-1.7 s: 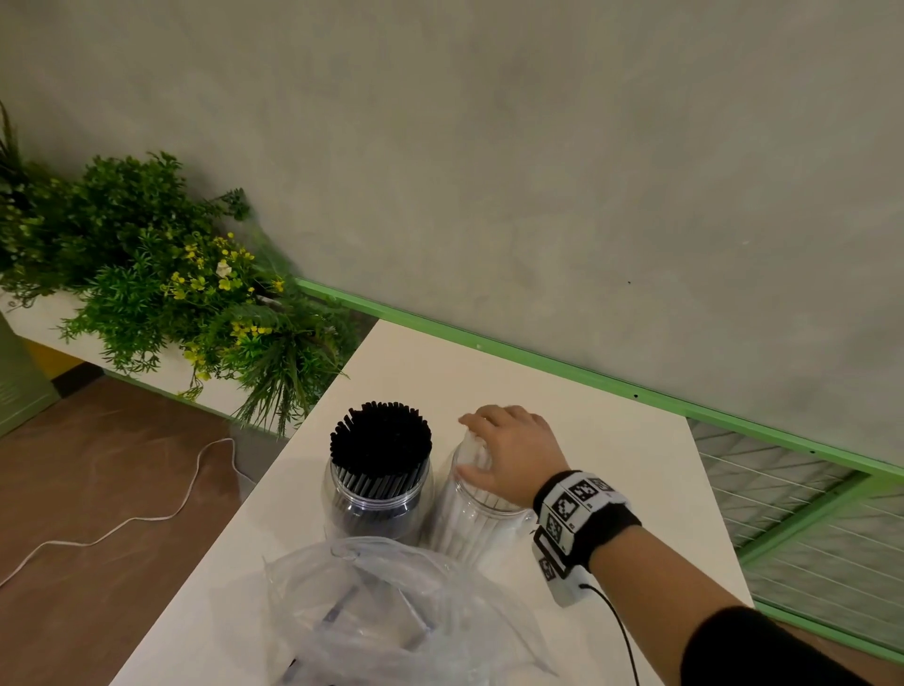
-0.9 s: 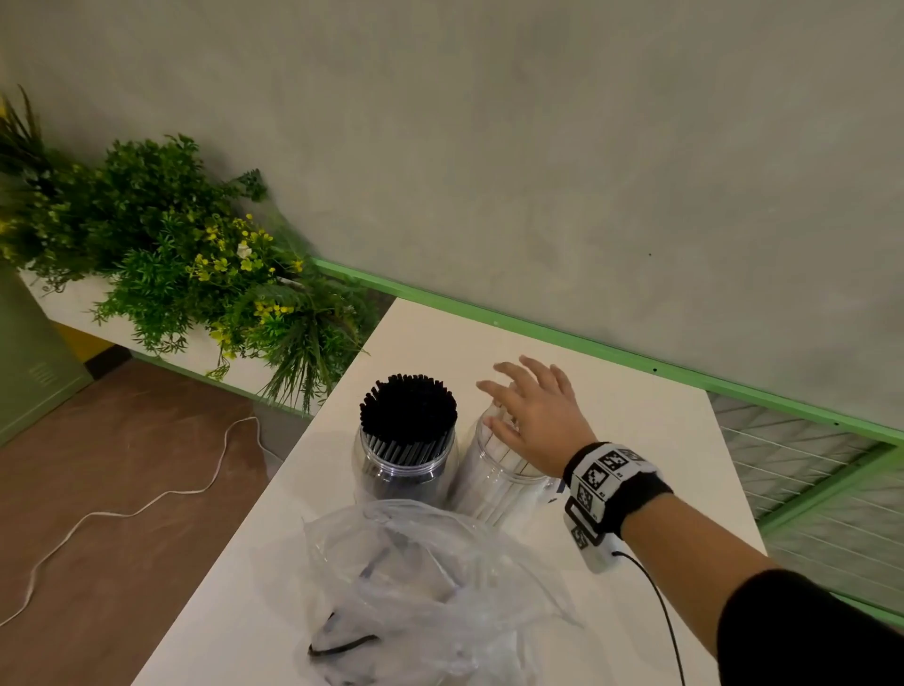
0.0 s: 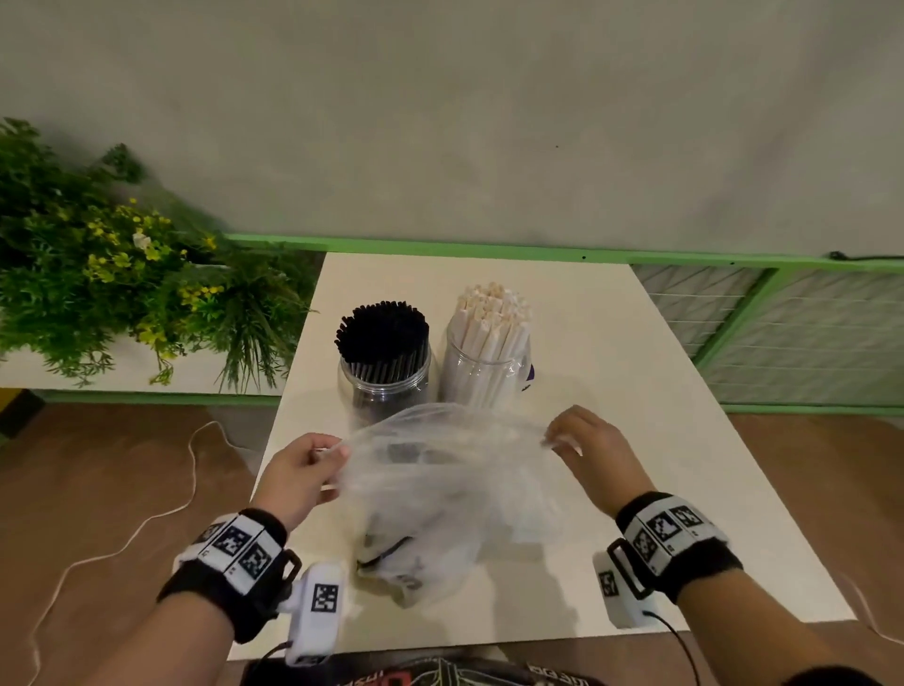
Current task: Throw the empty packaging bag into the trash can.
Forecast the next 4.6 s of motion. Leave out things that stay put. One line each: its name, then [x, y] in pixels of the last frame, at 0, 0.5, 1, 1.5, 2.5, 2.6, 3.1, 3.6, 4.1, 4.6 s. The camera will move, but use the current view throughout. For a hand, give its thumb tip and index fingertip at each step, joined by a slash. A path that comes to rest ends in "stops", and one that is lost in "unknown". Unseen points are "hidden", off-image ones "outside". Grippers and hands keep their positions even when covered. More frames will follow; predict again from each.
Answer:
clear plastic packaging bag: [449, 474] [419, 441] [443, 379] [446, 321] [399, 385] [402, 387] [416, 333] [396, 395] [383, 407] [407, 414]
left hand: [345, 450]/[341, 454] [383, 368]/[357, 395] [320, 391]/[325, 407] [365, 410]/[367, 388] [293, 417]/[258, 359] [292, 416]/[284, 356] [331, 378]/[340, 345] [364, 336]/[385, 304] [324, 347]/[367, 345] [427, 487]/[393, 357]
right hand: [553, 446]/[550, 442] [413, 418]/[417, 345] [531, 251]/[519, 242] [645, 200]/[637, 208] [486, 388]/[499, 328] [475, 402]/[466, 339] [476, 331]/[480, 327] [374, 415]/[399, 304] [337, 477]/[399, 318] [364, 458]/[371, 422]

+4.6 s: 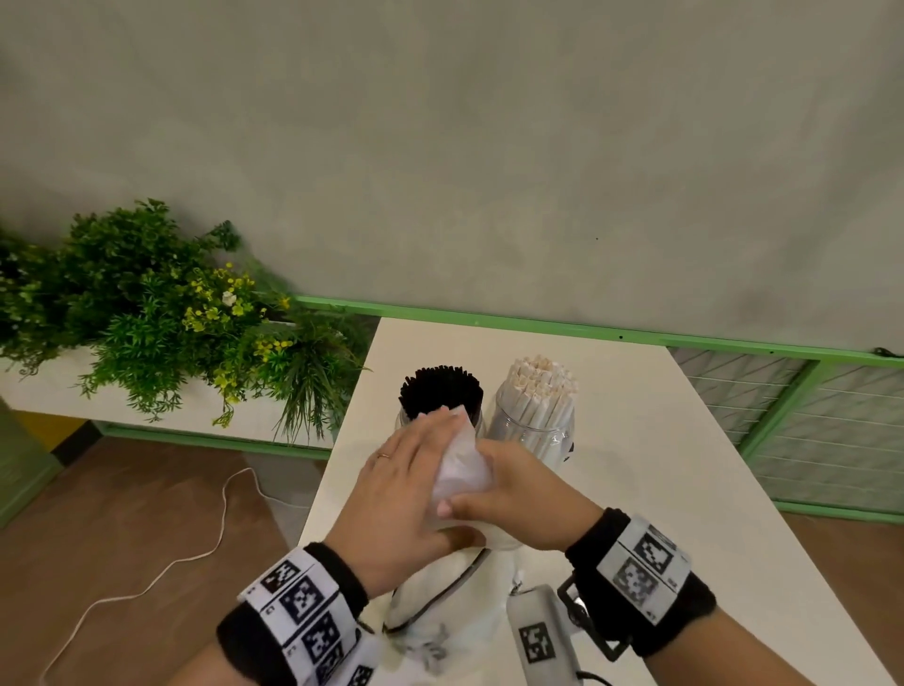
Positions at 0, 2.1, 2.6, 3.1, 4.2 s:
frosted bag with black zipper: [445, 608] [445, 608] [445, 608] [445, 608] [486, 584]

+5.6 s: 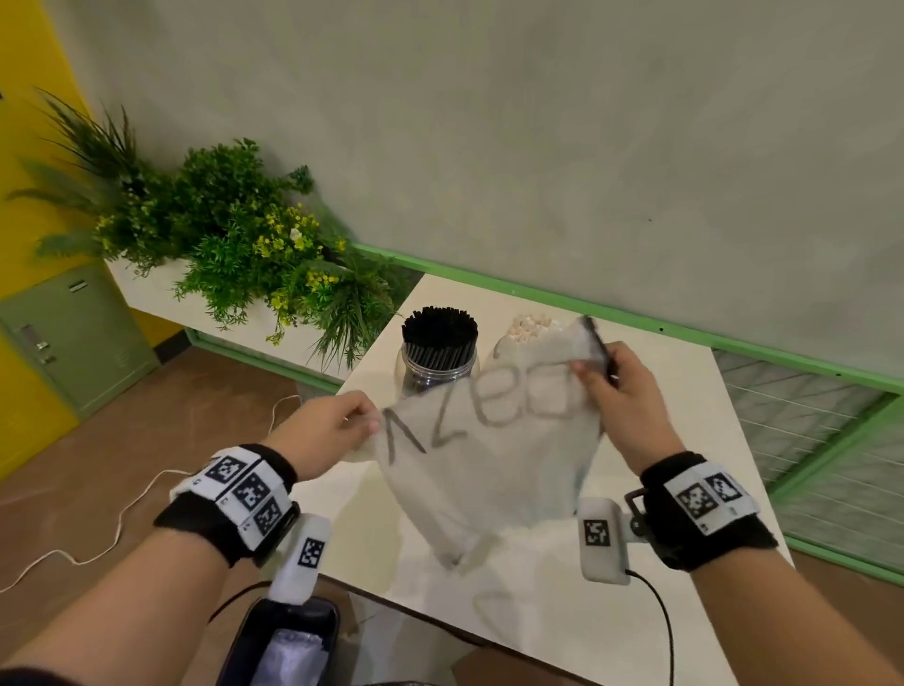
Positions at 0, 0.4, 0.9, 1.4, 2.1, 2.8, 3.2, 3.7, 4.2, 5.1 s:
frosted bag with black zipper: [487, 446] [493, 481] [487, 515] [458, 539] [465, 554] [482, 541] [475, 550] [466, 548] [467, 563] [464, 529]
left hand: [376, 424]/[375, 432] [361, 417]/[349, 398] [452, 553]/[434, 545] [327, 578]/[327, 570] [383, 479]/[377, 502] [392, 521]/[368, 517] [368, 553]/[379, 495] [357, 529]/[394, 513] [361, 534]/[373, 538] [352, 511]/[327, 497]
right hand: [575, 363]/[586, 375] [611, 430]/[629, 412] [539, 596]/[527, 553] [582, 658]/[562, 580] [581, 605]/[548, 548] [581, 536]/[599, 514] [583, 552]/[598, 516] [549, 643]/[538, 530] [605, 595]/[559, 555] [549, 524]/[573, 495]

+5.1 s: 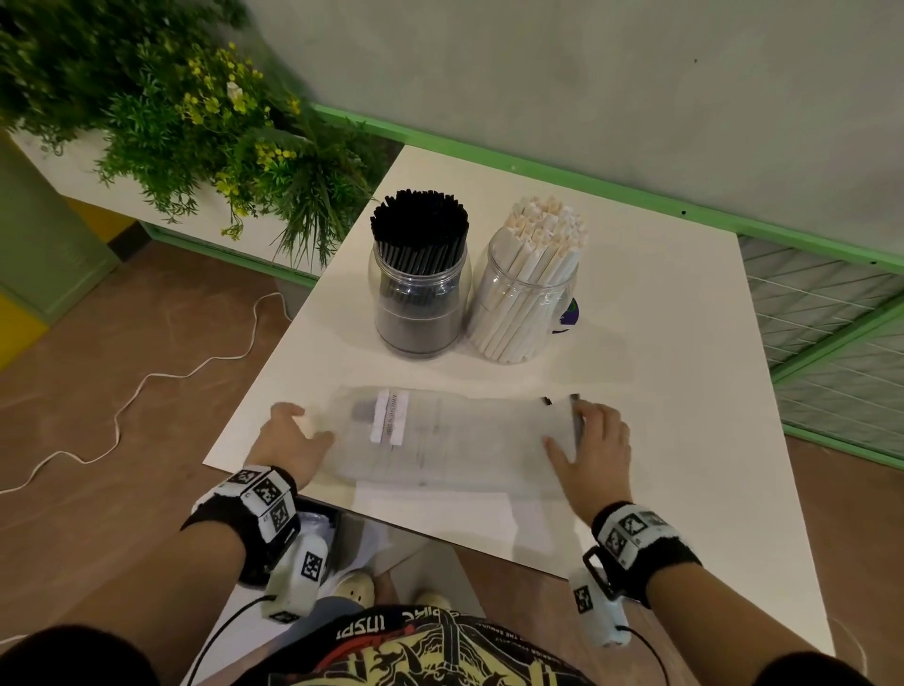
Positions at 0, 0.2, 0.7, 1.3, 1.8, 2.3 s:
frosted bag with black zipper: [455, 441] [437, 438] [439, 443] [434, 452] [436, 421] [445, 413]
left hand: [330, 434]/[301, 419] [380, 429]/[376, 383] [400, 482]/[407, 445] [392, 473]/[386, 430] [450, 402]/[453, 384] [430, 389]/[433, 361]
right hand: [545, 441]/[573, 410] [513, 493]/[496, 424] [505, 456]/[480, 418] [479, 477]/[486, 406] [455, 391]/[453, 368] [460, 402]/[461, 384]

